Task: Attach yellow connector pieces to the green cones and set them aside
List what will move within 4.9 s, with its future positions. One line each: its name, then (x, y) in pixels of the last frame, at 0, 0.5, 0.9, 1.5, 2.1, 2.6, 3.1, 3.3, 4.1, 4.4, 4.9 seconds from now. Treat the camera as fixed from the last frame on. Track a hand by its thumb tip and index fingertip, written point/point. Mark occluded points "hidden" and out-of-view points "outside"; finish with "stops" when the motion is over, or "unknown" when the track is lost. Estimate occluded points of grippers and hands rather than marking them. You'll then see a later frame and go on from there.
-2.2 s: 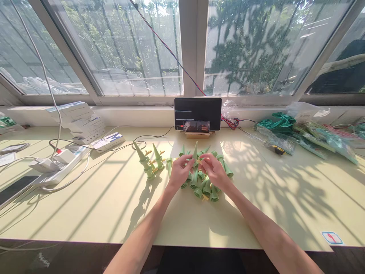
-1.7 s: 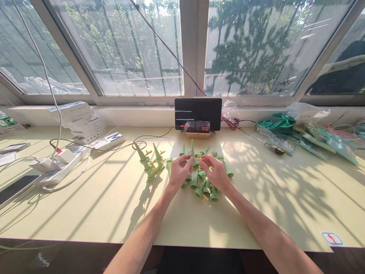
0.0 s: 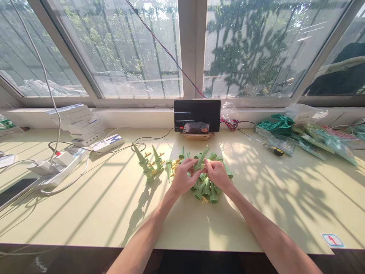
left hand: (202, 170)/(202, 161) (204, 171)/(203, 167) (204, 172)/(202, 163) (205, 172)/(203, 165) (205, 172)/(202, 166) (205, 172)/(202, 170) (206, 173)/(204, 166) (205, 172)/(204, 164) (205, 172)/(204, 162) (205, 171)/(204, 168) (205, 171)/(205, 165)
right hand: (204, 160)/(207, 175) (205, 161)/(213, 173) (204, 160)/(211, 174) (204, 161)/(213, 173) stops

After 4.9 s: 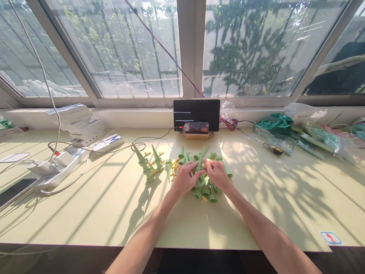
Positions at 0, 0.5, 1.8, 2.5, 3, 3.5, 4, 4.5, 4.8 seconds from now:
green plastic cone: (200, 161) (201, 159) (201, 160) (201, 159) (194, 161) (192, 168) (188, 166) (188, 163) (188, 162)
yellow connector piece: hidden (205, 160) (207, 160) (206, 160) (213, 170) (222, 180) (232, 193) stops
left hand: (204, 171)/(204, 164) (200, 170)/(200, 161) (201, 170)/(202, 161) (202, 171)/(201, 162) (199, 167)/(194, 157) (202, 172)/(198, 169) (193, 161)/(192, 169) stops
right hand: (204, 159)/(213, 172) (199, 166)/(210, 173) (201, 166)/(210, 174) (202, 164)/(211, 174) (210, 155)/(212, 169) (210, 155)/(214, 167) (209, 159)/(210, 165) unknown

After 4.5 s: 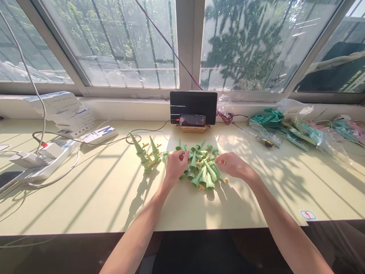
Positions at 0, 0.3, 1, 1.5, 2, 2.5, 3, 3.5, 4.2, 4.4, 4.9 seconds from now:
green plastic cone: (185, 155) (185, 154) (185, 153) (191, 158) (192, 157) (190, 157) (190, 158) (186, 153) (193, 149) stops
yellow connector piece: (226, 181) (226, 181) (224, 166) (202, 153) (200, 154) (203, 153) (204, 151) (203, 154) (199, 156) stops
left hand: (189, 151)/(187, 161) (189, 151)/(187, 161) (190, 151)/(188, 161) (197, 159)/(198, 156) (196, 156)/(197, 159) (193, 156)/(192, 157) (195, 159)/(194, 158) (190, 153)/(189, 154) (193, 151)/(191, 152) stops

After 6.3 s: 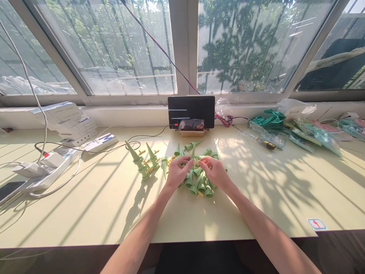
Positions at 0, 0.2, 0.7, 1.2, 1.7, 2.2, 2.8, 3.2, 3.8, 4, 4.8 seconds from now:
right hand: (200, 162)/(200, 167) (199, 164)/(199, 166) (199, 163)/(199, 165) (200, 164)/(200, 170) (198, 165)/(198, 166) (200, 165)/(203, 173) (199, 166)/(199, 168) (200, 166)/(203, 174) (199, 166)/(199, 169) (199, 166)/(199, 171) (198, 165)/(201, 174)

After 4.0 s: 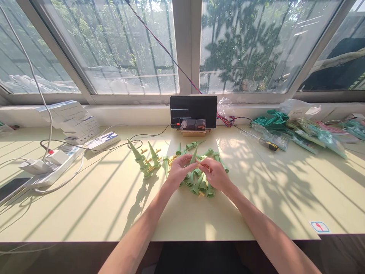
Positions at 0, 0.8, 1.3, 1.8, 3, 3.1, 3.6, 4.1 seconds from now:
green plastic cone: (194, 156) (195, 157) (193, 158) (197, 163) (148, 134) (148, 134) (150, 146) (151, 147)
left hand: (198, 163)/(197, 159) (199, 164)/(198, 159) (198, 164)/(197, 159) (202, 168)/(200, 161) (193, 164)/(190, 172) (193, 165)/(189, 172) (191, 168)/(184, 171) (191, 169)/(184, 171)
right hand: (200, 166)/(200, 170) (200, 165)/(202, 174) (204, 159)/(203, 164) (201, 159)/(202, 162) (147, 127)/(151, 132) (146, 128)/(150, 132) (149, 138)/(151, 142) (149, 141)/(151, 143)

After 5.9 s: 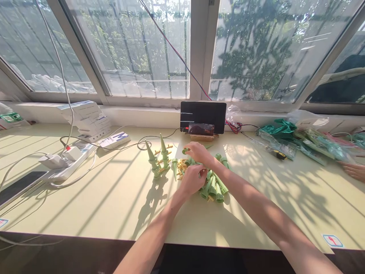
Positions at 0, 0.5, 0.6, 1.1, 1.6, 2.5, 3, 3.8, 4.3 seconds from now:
green plastic cone: (186, 151) (210, 153) (206, 155) (200, 155) (196, 153) (193, 154) stops
left hand: (205, 171)/(206, 176) (202, 160)/(202, 161) (201, 160)/(201, 159) (205, 163)/(202, 158) (202, 160)/(197, 155) (200, 157)/(195, 155) stops
right hand: (187, 152)/(184, 149) (212, 158)/(211, 153) (209, 162)/(209, 155) (206, 166)/(204, 158) (208, 164)/(206, 160) (200, 169)/(199, 172) (198, 172)/(196, 173) (196, 171)/(196, 175) (198, 171)/(199, 175)

